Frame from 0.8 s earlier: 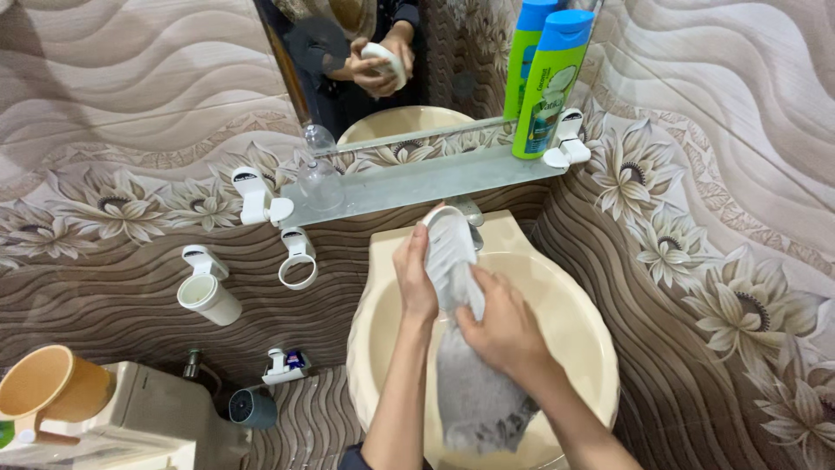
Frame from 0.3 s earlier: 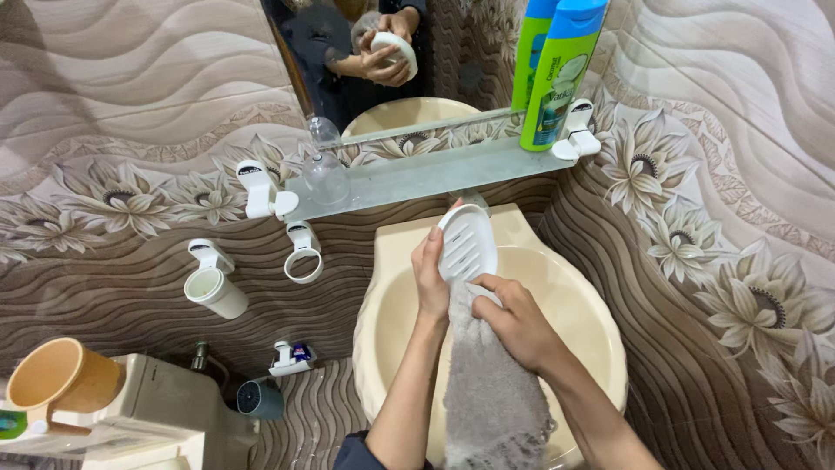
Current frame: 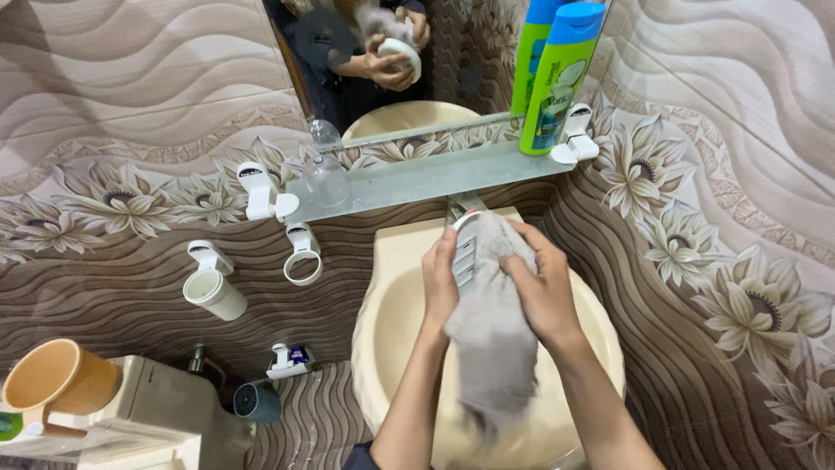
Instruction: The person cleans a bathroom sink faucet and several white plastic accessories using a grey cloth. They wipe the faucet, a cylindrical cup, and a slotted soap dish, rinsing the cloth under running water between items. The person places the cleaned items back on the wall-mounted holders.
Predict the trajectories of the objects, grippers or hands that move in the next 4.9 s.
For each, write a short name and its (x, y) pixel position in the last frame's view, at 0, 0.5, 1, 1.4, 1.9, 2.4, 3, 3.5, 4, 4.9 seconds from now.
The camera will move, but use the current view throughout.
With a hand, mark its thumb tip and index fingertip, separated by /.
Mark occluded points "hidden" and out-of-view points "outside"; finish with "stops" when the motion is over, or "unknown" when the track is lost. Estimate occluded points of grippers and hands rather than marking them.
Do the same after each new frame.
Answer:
white slotted soap dish: (465, 258) (428, 248) (444, 203) (452, 184) (427, 244) (340, 275) (330, 261) (326, 262) (337, 264) (345, 266)
grey cloth: (496, 326) (493, 263) (463, 137) (462, 134) (466, 141) stops
left hand: (451, 233)/(476, 222) (402, 215)/(425, 223) (402, 159)/(441, 161) (409, 149)/(445, 146) (369, 255)/(397, 224) (317, 277)/(298, 262) (316, 259)/(301, 253) (315, 254)/(302, 256) (329, 246)/(322, 267) (337, 247)/(324, 270)
right hand: (508, 262)/(502, 235) (515, 228)/(544, 205) (501, 128)/(524, 139) (482, 153)/(506, 143) (466, 235)/(449, 239) (369, 247)/(370, 248) (339, 241)/(354, 241) (329, 247)/(351, 244) (332, 245)/(353, 240) (341, 247)/(359, 261)

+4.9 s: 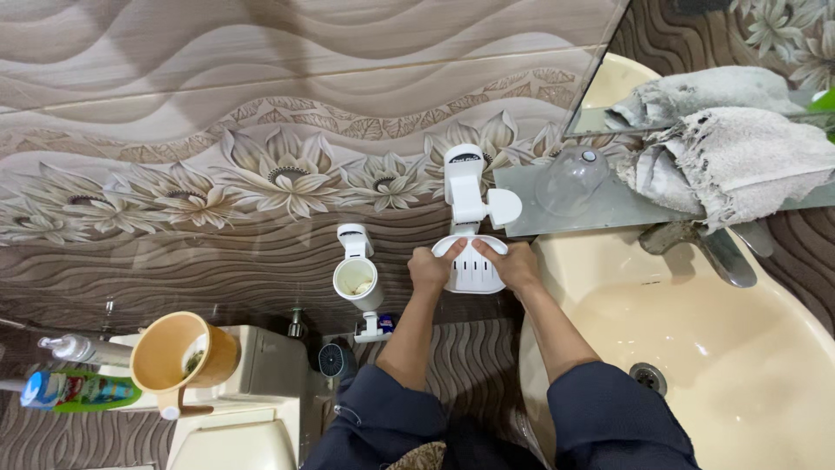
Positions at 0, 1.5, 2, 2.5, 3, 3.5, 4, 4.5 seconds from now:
left hand: (466, 241)/(440, 260) (466, 245)/(450, 262) (453, 241)/(442, 249) (436, 240)/(433, 244) (442, 237)/(437, 247) (438, 232)/(433, 243) (434, 242)/(439, 251) (488, 276)/(486, 239)
right hand: (474, 244)/(486, 259) (474, 245)/(485, 261) (475, 240)/(490, 239) (498, 232)/(507, 239) (508, 236)/(500, 253) (507, 240)/(494, 258) (507, 246)/(498, 251) (510, 276)/(510, 236)

